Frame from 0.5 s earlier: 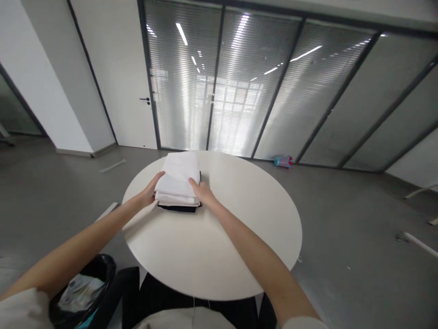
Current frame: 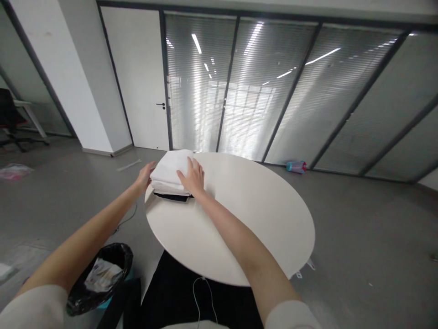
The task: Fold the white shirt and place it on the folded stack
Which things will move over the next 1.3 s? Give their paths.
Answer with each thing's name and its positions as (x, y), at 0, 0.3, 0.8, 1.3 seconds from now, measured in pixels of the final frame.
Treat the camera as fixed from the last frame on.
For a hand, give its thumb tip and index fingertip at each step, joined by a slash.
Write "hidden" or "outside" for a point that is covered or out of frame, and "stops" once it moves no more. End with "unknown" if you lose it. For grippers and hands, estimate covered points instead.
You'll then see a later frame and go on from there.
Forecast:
white shirt: (173, 168) (173, 168) (180, 154) (242, 202)
right hand: (176, 173)/(186, 163) (168, 180)/(171, 176) (192, 154)/(189, 156) (261, 190)/(269, 184)

